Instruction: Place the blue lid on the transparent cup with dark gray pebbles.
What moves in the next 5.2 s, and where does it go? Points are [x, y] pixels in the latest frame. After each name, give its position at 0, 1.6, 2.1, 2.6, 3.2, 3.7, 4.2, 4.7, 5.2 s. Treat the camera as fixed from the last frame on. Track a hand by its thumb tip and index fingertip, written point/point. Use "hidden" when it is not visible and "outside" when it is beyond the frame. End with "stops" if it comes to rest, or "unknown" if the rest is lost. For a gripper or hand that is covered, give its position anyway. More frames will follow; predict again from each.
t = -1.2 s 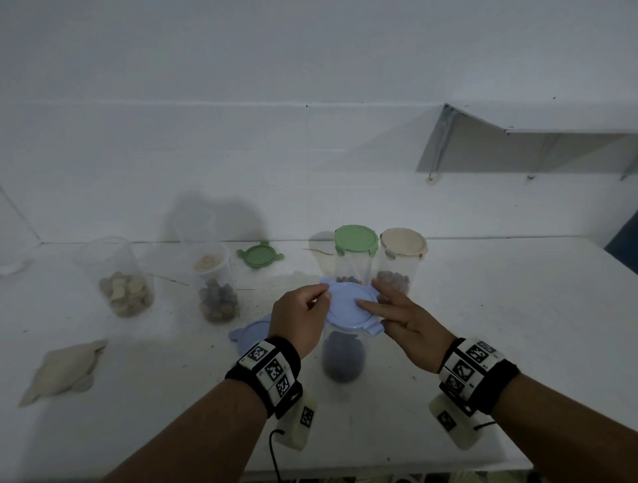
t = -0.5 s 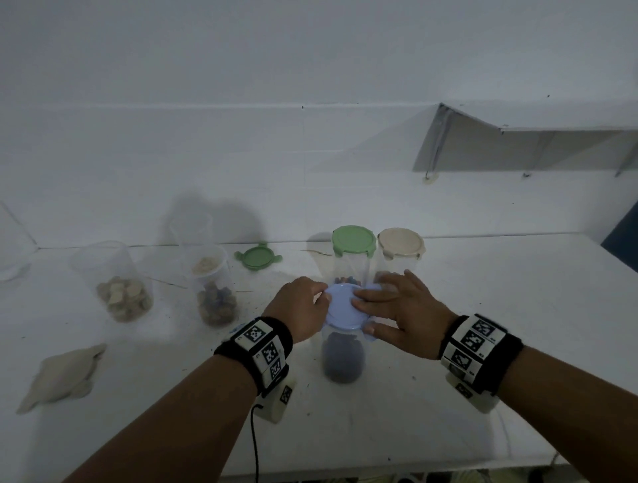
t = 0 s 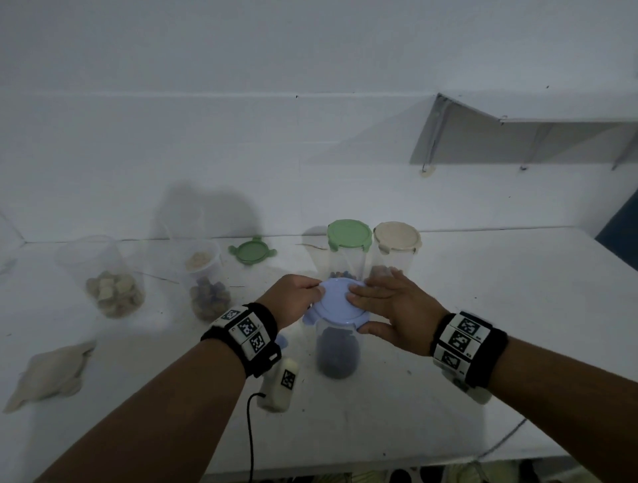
left hand: [320, 288]/[319, 299] [306, 307]/[311, 311] [304, 302]/[319, 301] [310, 306]/[323, 307] [371, 319]/[333, 268] [356, 317]/[347, 276] [351, 322]/[346, 281] [341, 338]/[334, 277] [340, 340]/[323, 283]
right hand: [359, 329]/[351, 298] [367, 298]/[367, 311] [367, 306]/[359, 318] [367, 304]/[359, 319] [367, 308]/[360, 307] [364, 303]/[358, 306] [356, 312]/[359, 318] [356, 321]/[359, 304] [354, 323]/[341, 298]

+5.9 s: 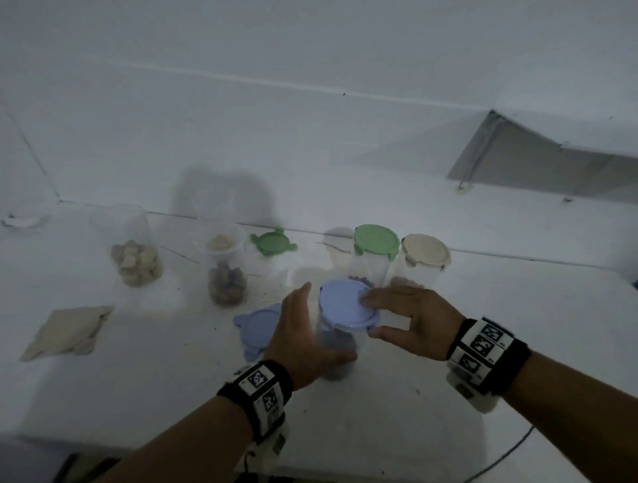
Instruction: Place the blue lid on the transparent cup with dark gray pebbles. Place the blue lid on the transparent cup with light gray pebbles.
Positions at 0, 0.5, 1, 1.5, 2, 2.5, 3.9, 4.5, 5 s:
blue lid: [348, 303] [326, 241] [331, 237] stops
transparent cup with dark gray pebbles: [340, 343] [322, 274] [325, 265] [312, 259] stops
blue lid: [261, 329] [261, 329] [256, 324] [251, 319] [245, 297] [198, 240] [204, 251] [213, 254] [212, 255]
transparent cup with light gray pebbles: [225, 270] [225, 270] [225, 270] [225, 270] [223, 261] [220, 292] [221, 297] stops
left hand: [358, 352]/[313, 283] [332, 289]/[301, 256] [334, 279]/[308, 246] [210, 292]/[197, 283] [225, 270]/[215, 239] [219, 294]/[227, 266] [190, 236]/[200, 224] [211, 246]/[212, 246] [209, 251]/[210, 254]
right hand: [374, 327]/[367, 298] [389, 256]/[392, 239] [379, 256]/[386, 245] [238, 343]/[263, 308] [235, 321]/[264, 296] [203, 266]/[219, 234] [209, 277]/[221, 241] [236, 259]/[241, 273] [235, 257]/[244, 276]

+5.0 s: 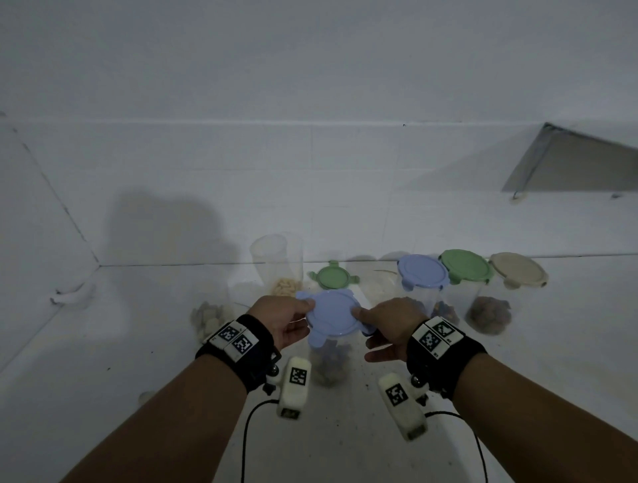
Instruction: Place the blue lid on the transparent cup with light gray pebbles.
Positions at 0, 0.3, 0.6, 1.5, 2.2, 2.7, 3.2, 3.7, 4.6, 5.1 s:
left hand: [315, 305]/[311, 307] [312, 298]/[307, 293] [315, 300]/[314, 311] [313, 314]/[315, 324] [319, 314]/[313, 312] [320, 330]/[311, 313] [316, 325]/[321, 334] [311, 316]/[314, 321] [308, 309]/[316, 318] [313, 312]/[317, 313]
right hand: [353, 309]/[361, 327] [354, 310]/[356, 306] [364, 333]/[353, 314] [357, 288]/[356, 290] [349, 299]/[359, 284] [348, 298]/[348, 301] [347, 301]/[348, 300] [358, 301]/[355, 315] [362, 300]/[368, 312] [364, 299]/[362, 314]

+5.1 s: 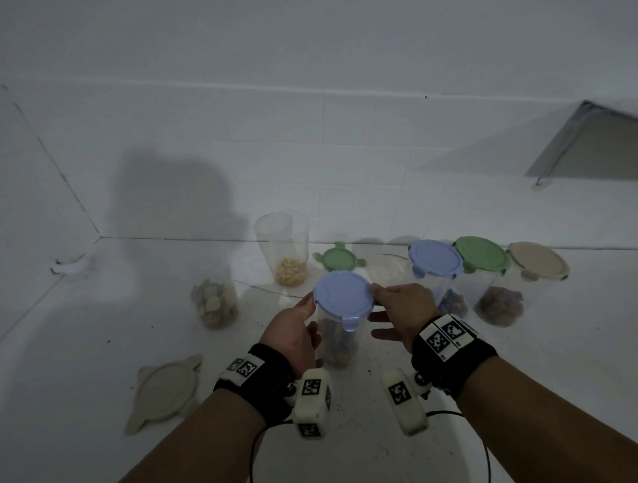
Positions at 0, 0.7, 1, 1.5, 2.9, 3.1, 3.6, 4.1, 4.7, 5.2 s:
blue lid: [344, 295] [349, 294] [351, 293] [354, 295] [356, 293] [356, 299] [356, 302] [358, 302] [360, 303] [364, 305]
left hand: [317, 295]/[322, 296] [327, 297]/[324, 304] [327, 294]/[321, 304] [340, 295]/[329, 301] [334, 276]/[332, 287] [332, 283]/[329, 294] [332, 290]/[327, 300] [335, 287]/[331, 294] [345, 294]/[341, 278] [363, 307]/[352, 296]
right hand: [372, 285]/[369, 300] [367, 280]/[368, 294] [373, 278]/[369, 276] [368, 288]/[380, 299] [378, 283]/[381, 288] [377, 286]/[380, 291] [378, 290]/[385, 305] [378, 291]/[383, 304] [377, 292]/[380, 304] [380, 286]/[400, 308]

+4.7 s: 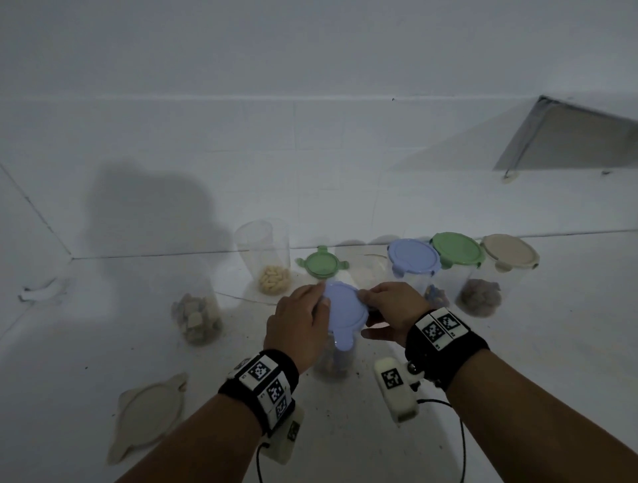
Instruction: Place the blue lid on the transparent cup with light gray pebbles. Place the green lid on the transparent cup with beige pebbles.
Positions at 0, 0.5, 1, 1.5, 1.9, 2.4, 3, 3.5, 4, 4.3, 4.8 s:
blue lid: [341, 307] [344, 308] [339, 308] [337, 305] [336, 306] [338, 304] [334, 297] [353, 258] [359, 253] stops
transparent cup with light gray pebbles: [335, 354] [335, 354] [335, 354] [335, 354] [336, 349] [337, 345] [331, 338] [350, 291] [353, 284] stops
left hand: [325, 299]/[321, 283] [343, 311]/[333, 300] [346, 340]/[329, 298] [332, 334]/[305, 290] [352, 347]/[325, 291] [349, 338]/[327, 288] [349, 334]/[323, 285] [366, 284]/[339, 254] [279, 257]/[261, 240] [270, 250]/[261, 247] [252, 253]/[248, 256]
right hand: [358, 294]/[362, 306] [360, 289]/[381, 308] [360, 293]/[378, 331] [356, 303]/[362, 277] [356, 306]/[351, 291] [355, 303]/[355, 296] [358, 281]/[364, 302] [404, 248]/[402, 264] [333, 195]/[341, 203] [285, 200]/[284, 203] [298, 272]/[307, 259]

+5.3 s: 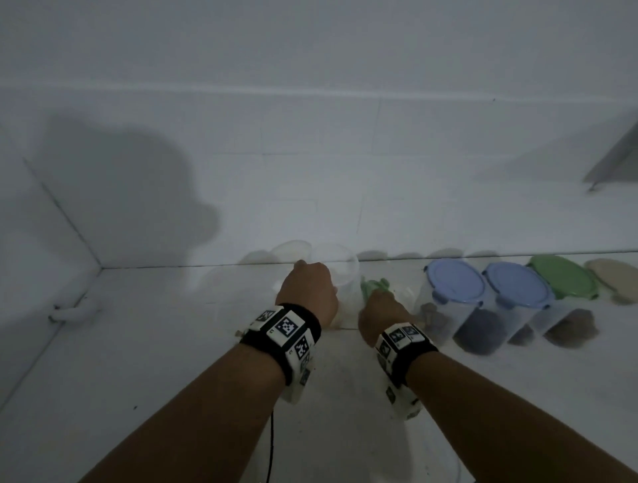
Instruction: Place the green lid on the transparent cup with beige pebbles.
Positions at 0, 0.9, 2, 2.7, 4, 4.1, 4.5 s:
green lid: [375, 289] [450, 358] [405, 385] [407, 386] [412, 390] stops
transparent cup with beige pebbles: [337, 284] [377, 402] [405, 448] stops
left hand: [333, 284]/[322, 289] [436, 466]/[343, 381] [382, 407]/[377, 417] [392, 402]/[377, 437] [395, 432]/[393, 444] [413, 417]/[394, 414] [397, 420]/[397, 427]
right hand: [371, 306]/[373, 293] [510, 349]/[504, 373] [448, 381]/[452, 402] [450, 391]/[475, 436] [481, 416]/[482, 436] [480, 409]/[471, 428] [466, 413]/[468, 420]

